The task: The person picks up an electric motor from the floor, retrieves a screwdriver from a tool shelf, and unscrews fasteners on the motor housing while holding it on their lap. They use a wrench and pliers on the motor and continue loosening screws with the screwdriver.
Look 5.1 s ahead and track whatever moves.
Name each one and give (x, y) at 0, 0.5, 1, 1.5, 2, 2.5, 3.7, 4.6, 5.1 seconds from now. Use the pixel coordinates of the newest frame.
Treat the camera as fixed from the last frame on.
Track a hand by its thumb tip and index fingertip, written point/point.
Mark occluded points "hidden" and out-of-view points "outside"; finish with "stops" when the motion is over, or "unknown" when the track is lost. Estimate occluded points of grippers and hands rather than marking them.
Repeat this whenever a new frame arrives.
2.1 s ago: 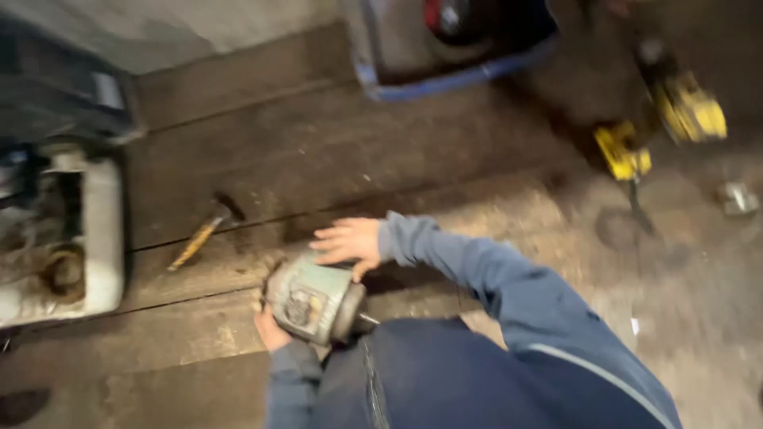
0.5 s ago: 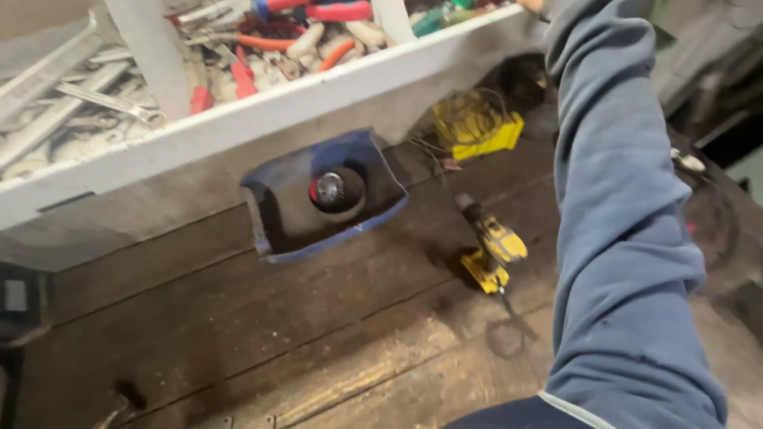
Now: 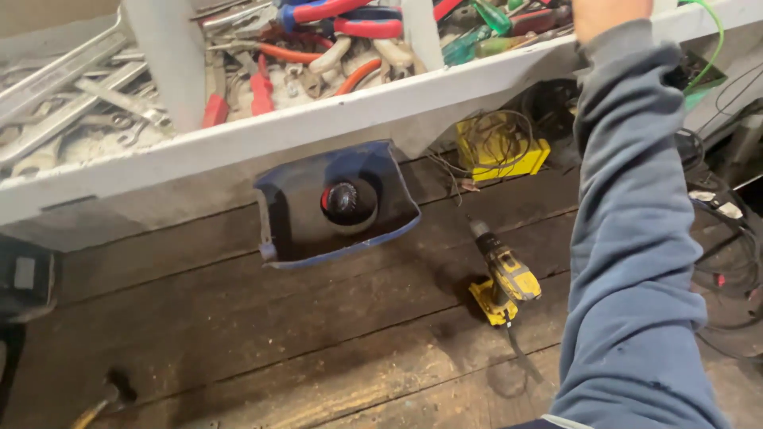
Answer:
green electric motor: hidden outside outside outside (254, 426) stops
red-handled flat screwdriver: hidden (404, 256) (277, 364) (314, 364) (336, 325) (340, 299) (339, 295) (341, 304) (341, 305)
large silver adjustable wrench: (54, 66) (54, 66) (54, 66) (54, 66) (54, 66) (54, 66) (90, 50) hidden hidden

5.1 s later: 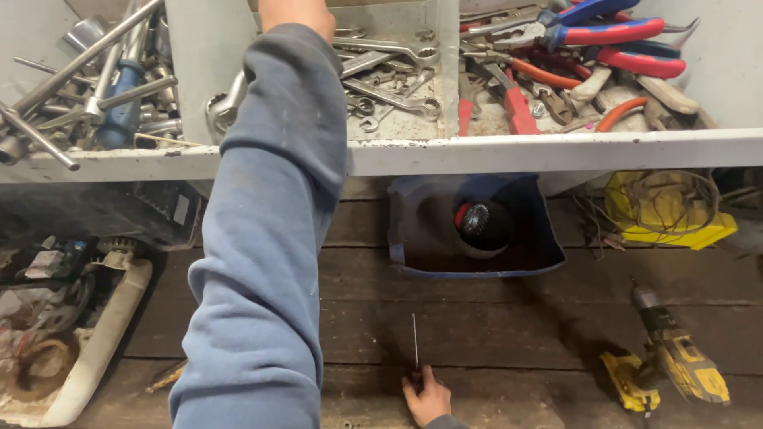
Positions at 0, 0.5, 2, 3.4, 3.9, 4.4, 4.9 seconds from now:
red-handled flat screwdriver: (416, 361) (411, 367) (516, 180) (511, 212) (501, 215) (489, 224) (481, 230)
large silver combination wrench: (278, 109) (278, 109) (278, 109) (278, 109) (278, 109) (357, 108) (389, 110)
large silver adjustable wrench: hidden hidden (270, 129) hidden hidden hidden (390, 102)
right hand: (404, 380)/(416, 373) (399, 384)/(411, 376) (489, 182)/(512, 170) (473, 202)/(499, 191) (461, 202)/(493, 195) (465, 208)/(486, 196) (463, 203)/(487, 195)

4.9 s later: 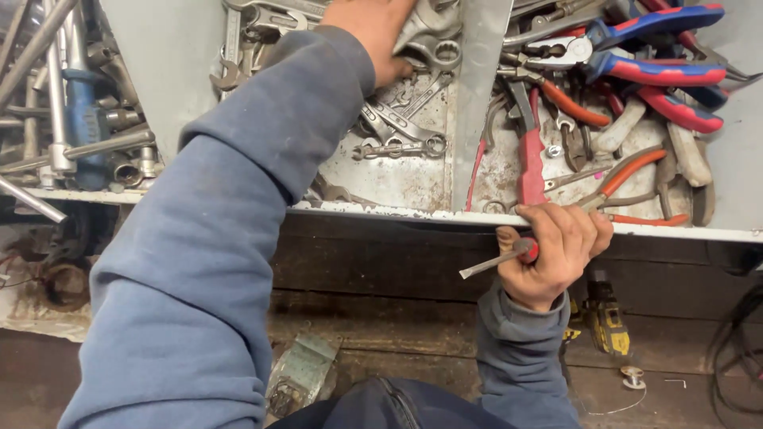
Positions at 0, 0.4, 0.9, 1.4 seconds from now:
large silver combination wrench: (423, 50) (386, 47) (386, 47) (434, 68)
large silver adjustable wrench: (423, 21) (427, 20) (425, 16) (366, 29)
left hand: (411, 67)/outside (392, 39)/(383, 7) (384, 33)/(351, 9) (408, 93)/(408, 73)

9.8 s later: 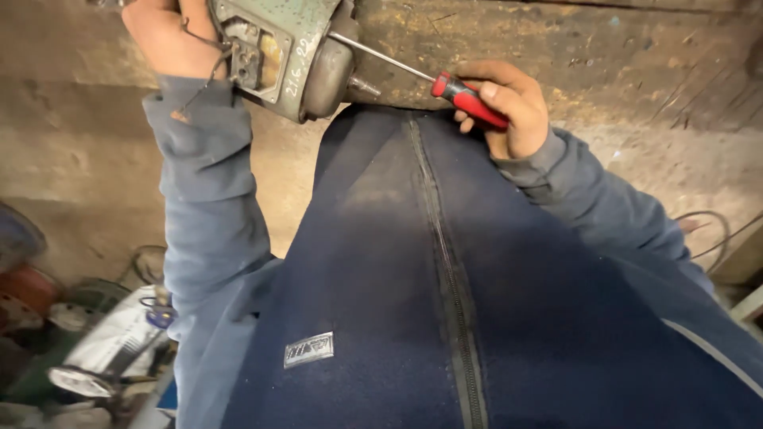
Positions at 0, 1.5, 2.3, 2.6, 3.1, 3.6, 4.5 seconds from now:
green electric motor: (286, 50) (285, 22) (288, 21) (289, 22) (290, 25) (286, 19) (319, 35)
right hand: (481, 89)/(463, 64) (490, 100)/(484, 71) (472, 119)/(488, 87) (489, 103)/(478, 83) (481, 114)/(491, 84) (481, 106)/(491, 61) (428, 77)/(435, 72)

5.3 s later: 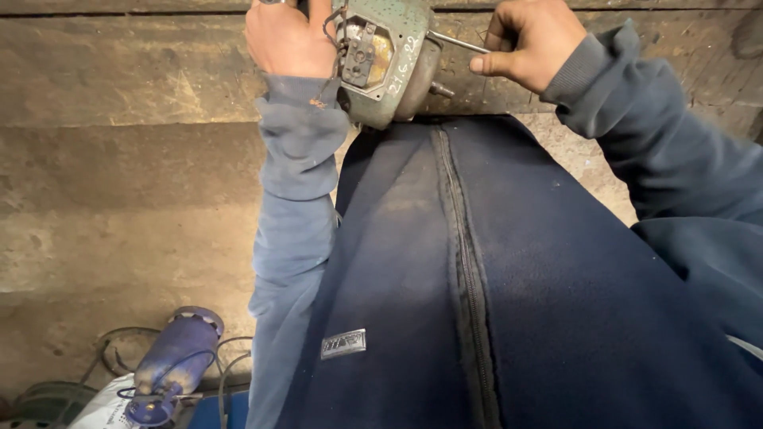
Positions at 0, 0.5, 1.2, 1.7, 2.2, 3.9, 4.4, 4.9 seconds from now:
red-handled flat screwdriver: (479, 50) (470, 50) (462, 44) (457, 43) hidden (650, 21) stops
metal ratchet wrench: (272, 2) outside outside outside (272, 6) outside hidden hidden
long thin motor bolt: hidden hidden hidden hidden hidden (441, 48) (442, 57) (502, 102)
right hand: (476, 71)/(500, 55) (470, 58)/(479, 46) (459, 55)/(476, 38) (453, 59)/(474, 35) unknown

